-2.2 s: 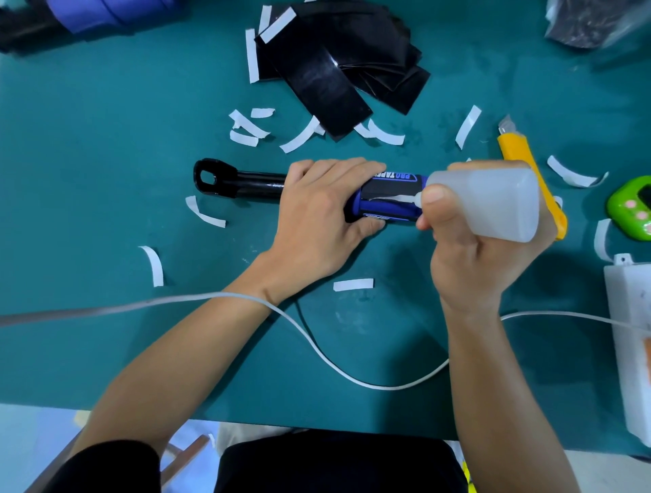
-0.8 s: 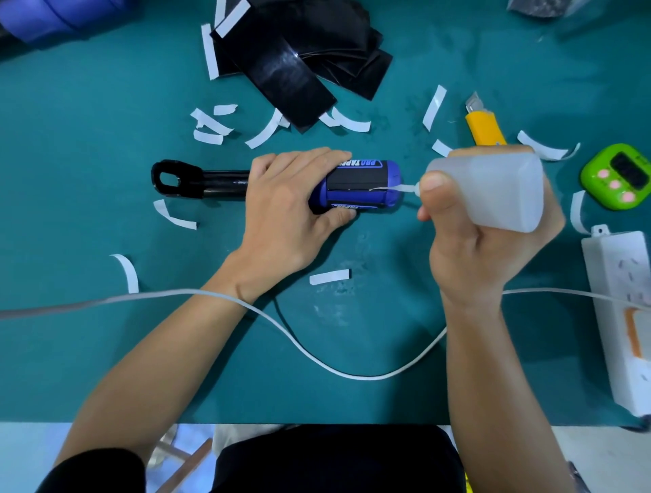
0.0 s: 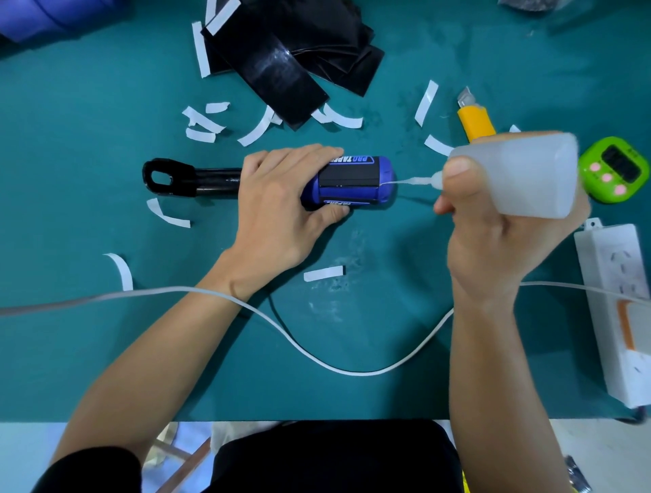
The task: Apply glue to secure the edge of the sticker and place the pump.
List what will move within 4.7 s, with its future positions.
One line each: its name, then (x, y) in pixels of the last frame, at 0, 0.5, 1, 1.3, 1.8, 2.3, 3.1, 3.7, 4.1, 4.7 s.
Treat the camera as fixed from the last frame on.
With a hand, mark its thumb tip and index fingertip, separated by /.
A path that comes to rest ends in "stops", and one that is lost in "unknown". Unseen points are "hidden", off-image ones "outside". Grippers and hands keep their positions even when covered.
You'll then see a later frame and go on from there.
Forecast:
translucent glue bottle with thin nozzle: (511, 176) (547, 75) (467, 82) (458, 98) (425, 108) stops
left hand: (348, 209)/(335, 156) (354, 207)/(335, 157) (352, 208)/(335, 157) (354, 208)/(335, 156) (354, 203)/(335, 155) (352, 203)/(335, 155) (353, 190)/(334, 156) (347, 187)/(334, 159) (349, 190)/(336, 163) (336, 190)/(334, 163)
right hand: (459, 147)/(459, 170) (551, 54)/(486, 64) (416, 150)/(462, 34) (447, 105)/(489, 19) (414, 128)/(417, 97) (394, 211)/(389, 155) (369, 204)/(369, 160) (366, 202)/(370, 161) (369, 197)/(370, 166) (377, 193)/(368, 160)

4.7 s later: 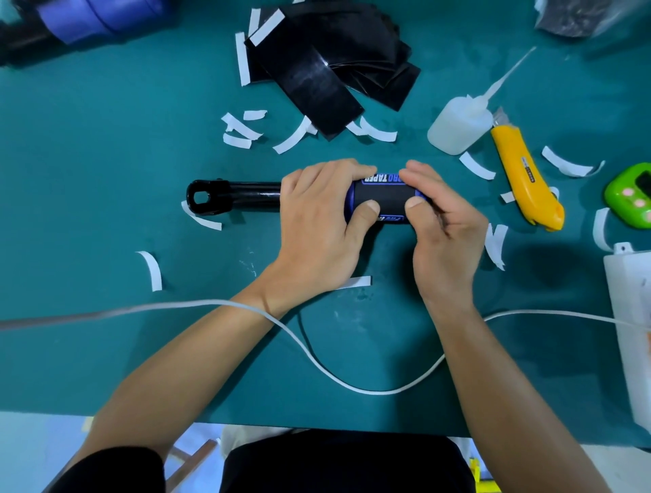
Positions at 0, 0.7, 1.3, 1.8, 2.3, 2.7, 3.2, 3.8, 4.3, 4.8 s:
blue and black hand pump: (353, 197) (352, 198) (351, 198) (352, 198) (350, 197) (350, 196) (351, 192) (374, 203) (371, 223) (370, 227)
left hand: (370, 200)/(369, 175) (369, 202)/(367, 175) (358, 203)/(366, 171) (358, 193)/(368, 168) (358, 182)/(357, 157) (364, 185)/(352, 154) (346, 195)/(352, 149) (369, 237)/(363, 163) (358, 171)/(365, 142) (354, 174)/(357, 140)
right hand: (409, 206)/(405, 173) (402, 215)/(404, 169) (393, 215)/(398, 177) (407, 210)/(399, 175) (406, 193)/(397, 173) (408, 195)/(399, 167) (392, 197)/(391, 166) (408, 177)/(442, 138) (370, 175)/(382, 131) (383, 167)/(380, 122)

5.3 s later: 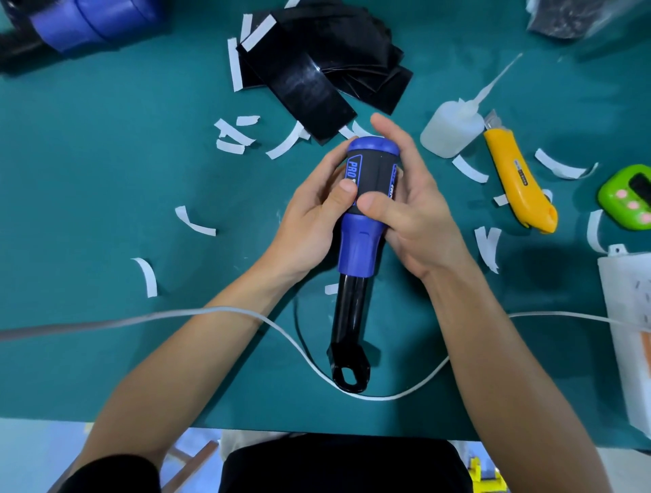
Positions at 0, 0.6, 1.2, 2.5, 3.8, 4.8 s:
blue and black hand pump: (361, 232) (363, 236) (361, 237) (339, 235) outside outside
left hand: (347, 182)/(352, 152) (355, 185)/(358, 151) (356, 184)/(354, 152) (319, 154)/(337, 158) outside outside
right hand: (352, 204)/(364, 135) (376, 157)/(363, 147) (360, 175)/(361, 144) (316, 250)/(378, 142) outside outside

